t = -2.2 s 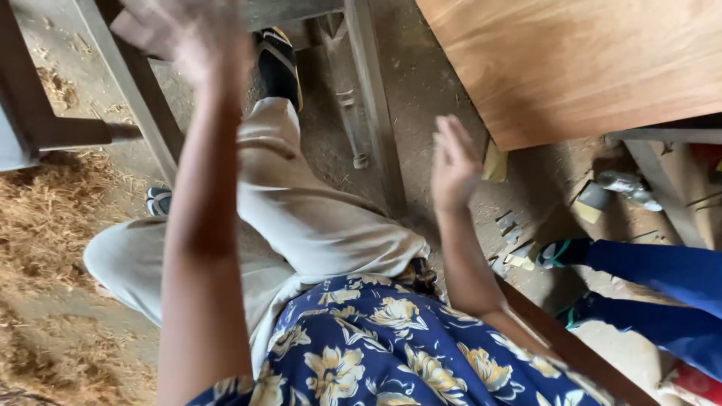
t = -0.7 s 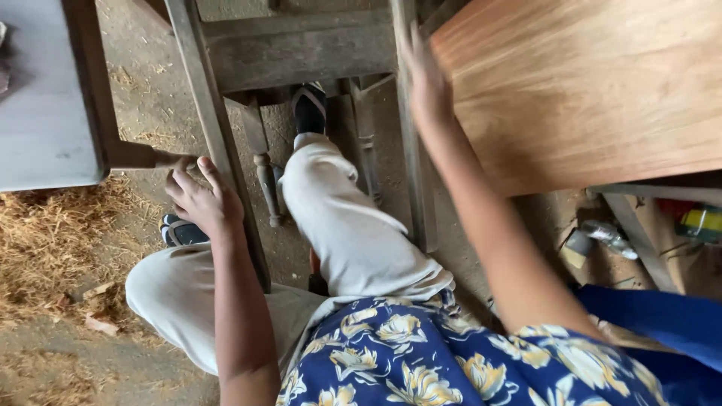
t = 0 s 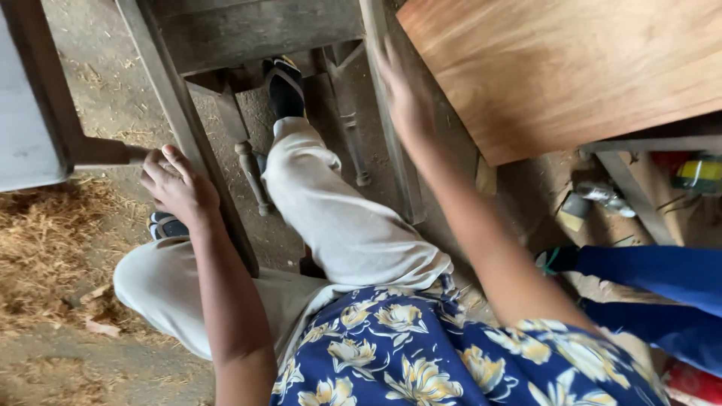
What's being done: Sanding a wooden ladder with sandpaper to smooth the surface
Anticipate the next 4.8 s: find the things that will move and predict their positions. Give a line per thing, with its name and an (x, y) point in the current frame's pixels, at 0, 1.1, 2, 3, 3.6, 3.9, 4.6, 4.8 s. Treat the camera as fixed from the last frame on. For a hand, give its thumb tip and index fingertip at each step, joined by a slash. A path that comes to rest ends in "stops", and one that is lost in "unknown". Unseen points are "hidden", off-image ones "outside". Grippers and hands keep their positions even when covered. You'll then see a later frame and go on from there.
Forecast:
small folded reddish-brown sandpaper: hidden (463, 171) (192, 148) (215, 135) hidden hidden hidden hidden
left hand: (167, 150)/(161, 151) (451, 216)/(445, 199) (259, 278)/(238, 249) (227, 239)/(267, 238) (198, 248)/(234, 231) (230, 241)/(266, 234) (247, 239)/(277, 238) (246, 237)/(273, 238)
right hand: (388, 73)/(382, 44) (476, 172)/(474, 166) (203, 144)/(188, 132) (215, 151)/(219, 134) (241, 234)/(234, 228) (215, 224)/(235, 233) (235, 254)/(256, 261) (222, 216)/(237, 221)

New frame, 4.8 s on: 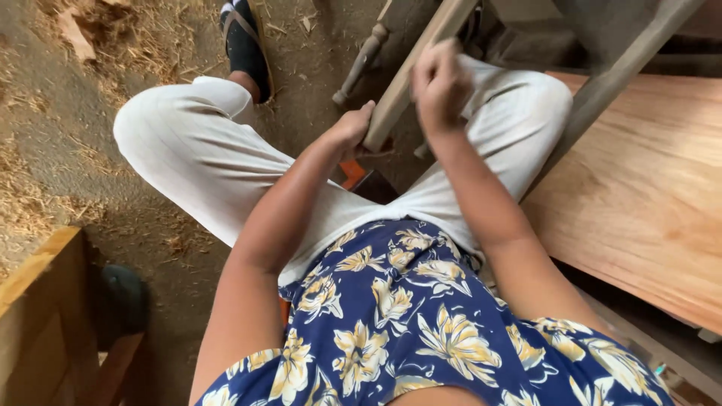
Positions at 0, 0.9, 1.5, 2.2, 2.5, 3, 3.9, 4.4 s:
left hand: (374, 100)/(384, 123) (369, 100)/(378, 122) (375, 103)/(374, 124) (367, 99)/(372, 113) (373, 81)/(380, 94) (365, 94)/(372, 110) (370, 62)/(365, 47) (424, 41)/(407, 32)
right hand: (425, 65)/(428, 83) (421, 64)/(426, 65) (410, 89)/(413, 91) (399, 84)/(405, 87) (383, 102)/(388, 106) (422, 45)/(425, 58) (467, 39)/(474, 43) (447, 58)/(457, 52)

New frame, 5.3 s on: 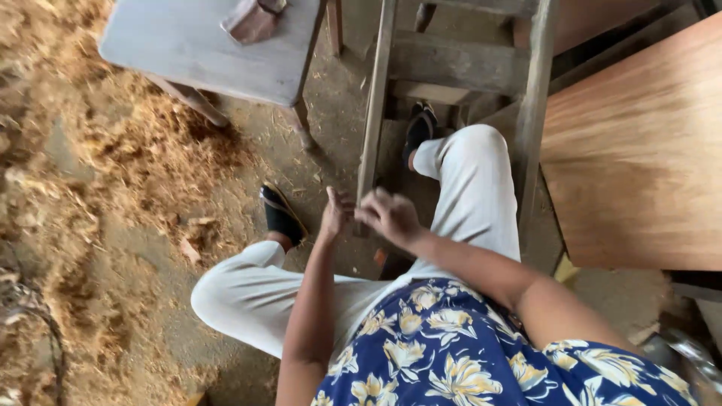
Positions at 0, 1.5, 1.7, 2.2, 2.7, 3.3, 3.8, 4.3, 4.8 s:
small folded reddish-brown sandpaper: (363, 212) (360, 204) (368, 172) (368, 166) (368, 150) (359, 219) (373, 168) (358, 217) (392, 164)
left hand: (336, 188)/(344, 187) (334, 201)/(366, 213) (327, 199)/(363, 210) (329, 212)/(352, 215) (314, 220)/(348, 201) (317, 220)/(347, 203) stops
right hand: (358, 203)/(366, 200) (351, 196)/(362, 197) (354, 174)/(367, 161) (352, 161)/(366, 152) (361, 148)/(364, 149) (354, 207)/(357, 202) (365, 167)/(370, 165) (351, 204)/(356, 202) (386, 162)/(388, 154)

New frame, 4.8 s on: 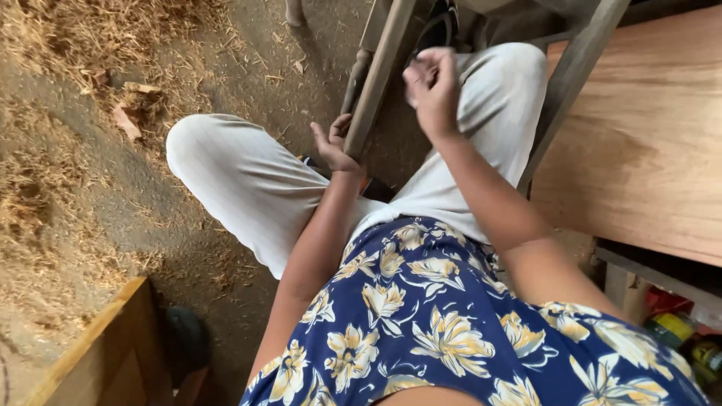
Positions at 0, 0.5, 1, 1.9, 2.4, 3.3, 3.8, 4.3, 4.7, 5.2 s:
small folded reddish-brown sandpaper: (417, 77) (368, 130) (408, 56) (391, 83) (365, 140) (410, 85) (368, 120) (381, 114) (402, 78) (409, 63)
left hand: (311, 124)/(348, 117) (314, 120)/(347, 116) (356, 107)/(340, 95) (323, 100)/(332, 97) (317, 109)/(335, 103) (521, 278)/(520, 258) (379, 135)/(388, 98) (304, 116)/(338, 108) (312, 119)/(348, 109) (302, 123)/(340, 107)
right hand: (409, 73)/(417, 62) (363, 111)/(378, 114) (423, 29)/(420, 29) (397, 67)/(403, 71) (362, 119)/(373, 123) (415, 68)/(419, 87) (380, 79)/(389, 89) (368, 108)/(380, 112) (385, 77)/(396, 89) (391, 62)/(397, 74)

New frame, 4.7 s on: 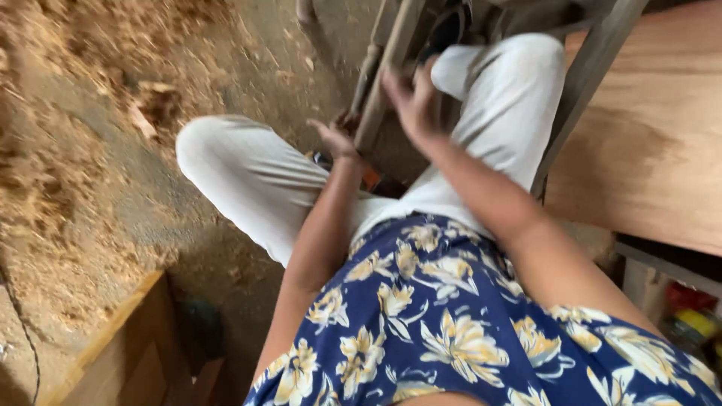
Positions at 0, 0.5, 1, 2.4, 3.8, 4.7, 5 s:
small folded reddish-brown sandpaper: (399, 81) (405, 67) (364, 135) (384, 94) (397, 50) (387, 67) (375, 88)
left hand: (311, 121)/(348, 111) (301, 125)/(340, 109) (299, 123)/(338, 110) (303, 118)/(339, 109) (301, 114)/(337, 107) stops
right hand: (382, 81)/(393, 92) (387, 66)/(394, 78) (365, 120)/(371, 124) (378, 82)/(392, 95) (384, 49)/(399, 66) (384, 61)/(386, 78) (376, 78)/(373, 95)

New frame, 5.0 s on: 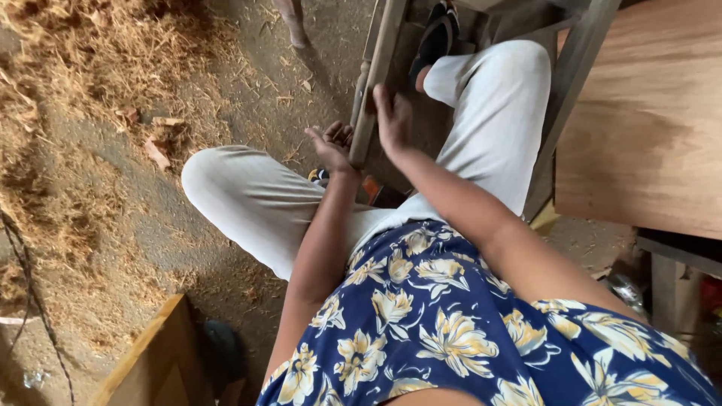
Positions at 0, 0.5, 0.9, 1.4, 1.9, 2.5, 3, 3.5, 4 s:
small folded reddish-brown sandpaper: (376, 101) (385, 64) (373, 130) (473, 30) (471, 36) (554, 8) outside outside outside
left hand: (308, 129)/(340, 124) (307, 130)/(340, 123) (308, 129)/(341, 123) (346, 50)/(346, 36) (387, 30)/outside (387, 140)/(360, 103) (360, 25)/(374, 44) outside/(377, 13) outside/(389, 16)
right hand: (376, 92)/(374, 108) (385, 53)/(382, 68) (362, 119)/(372, 122) (487, 19)/(474, 41) (485, 29)/(470, 59) outside/(563, 8) outside outside outside

